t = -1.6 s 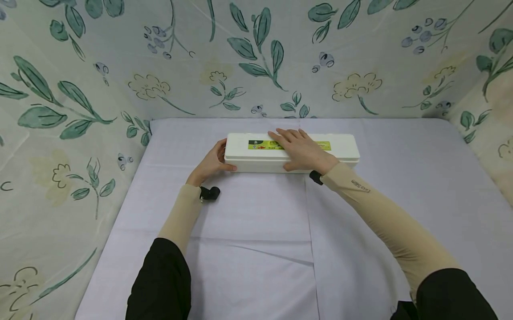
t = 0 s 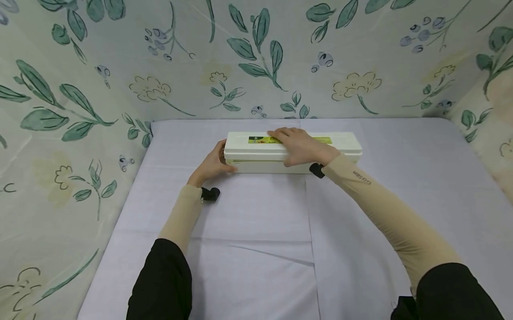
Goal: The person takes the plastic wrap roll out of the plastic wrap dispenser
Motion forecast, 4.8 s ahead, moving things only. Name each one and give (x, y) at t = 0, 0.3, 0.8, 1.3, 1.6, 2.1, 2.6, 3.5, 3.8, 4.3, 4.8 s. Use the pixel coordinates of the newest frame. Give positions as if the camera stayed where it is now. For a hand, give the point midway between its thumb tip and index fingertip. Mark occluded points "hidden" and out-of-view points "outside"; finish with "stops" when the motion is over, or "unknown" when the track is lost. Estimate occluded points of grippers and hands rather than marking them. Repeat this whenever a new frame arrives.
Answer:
white dispenser lid with green label: (293, 144) (293, 144) (293, 143) (294, 140) (297, 139) (303, 139) (310, 139) (328, 139) (335, 140) (349, 140) (357, 141)
right hand: (281, 146) (281, 146) (280, 146) (282, 142) (284, 142) (291, 142) (297, 142) (316, 141) (322, 141) (334, 141) (342, 141)

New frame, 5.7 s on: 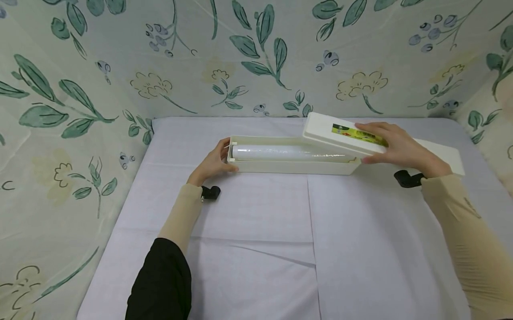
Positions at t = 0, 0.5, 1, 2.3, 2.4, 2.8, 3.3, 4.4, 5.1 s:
white dispenser lid with green label: (380, 143) (389, 145) (394, 148) (414, 155) (416, 156) (422, 159) (431, 162) (444, 171) (444, 176)
right hand: (364, 142) (372, 143) (377, 145) (396, 150) (397, 150) (405, 152) (413, 154) (427, 162) (429, 167)

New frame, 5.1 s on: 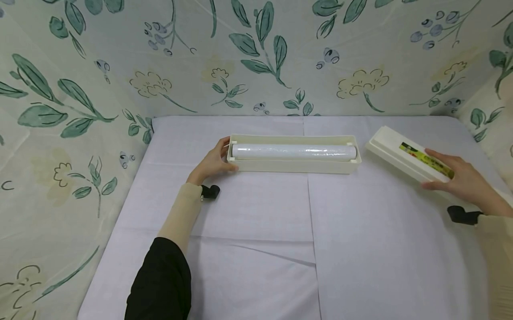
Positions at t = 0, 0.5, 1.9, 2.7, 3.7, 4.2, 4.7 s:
white dispenser lid with green label: (446, 175) (443, 179) (439, 182) stops
right hand: (430, 166) (427, 170) (425, 167) (411, 147) (372, 142) (364, 142) (348, 141)

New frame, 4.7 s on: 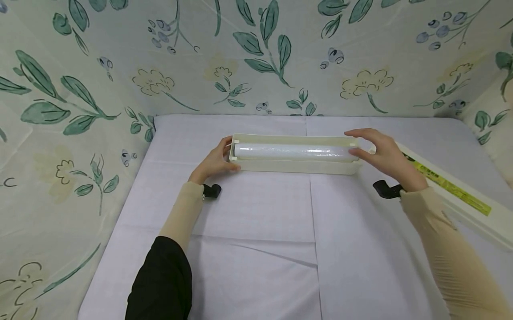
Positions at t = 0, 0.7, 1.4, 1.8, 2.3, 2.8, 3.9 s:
right hand: (352, 142) (330, 146) (314, 149) (306, 150) (295, 149) (289, 149) (284, 151)

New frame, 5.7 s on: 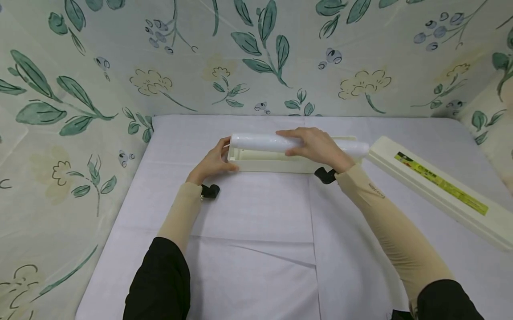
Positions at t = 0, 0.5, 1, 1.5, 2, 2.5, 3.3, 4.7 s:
plastic wrap roll: (300, 145) (308, 141) (322, 143) (338, 145) (349, 148) (357, 150) (376, 155) (402, 165)
right hand: (285, 144) (292, 140) (305, 141) (321, 142) (331, 144) (338, 144) (355, 148) (379, 154)

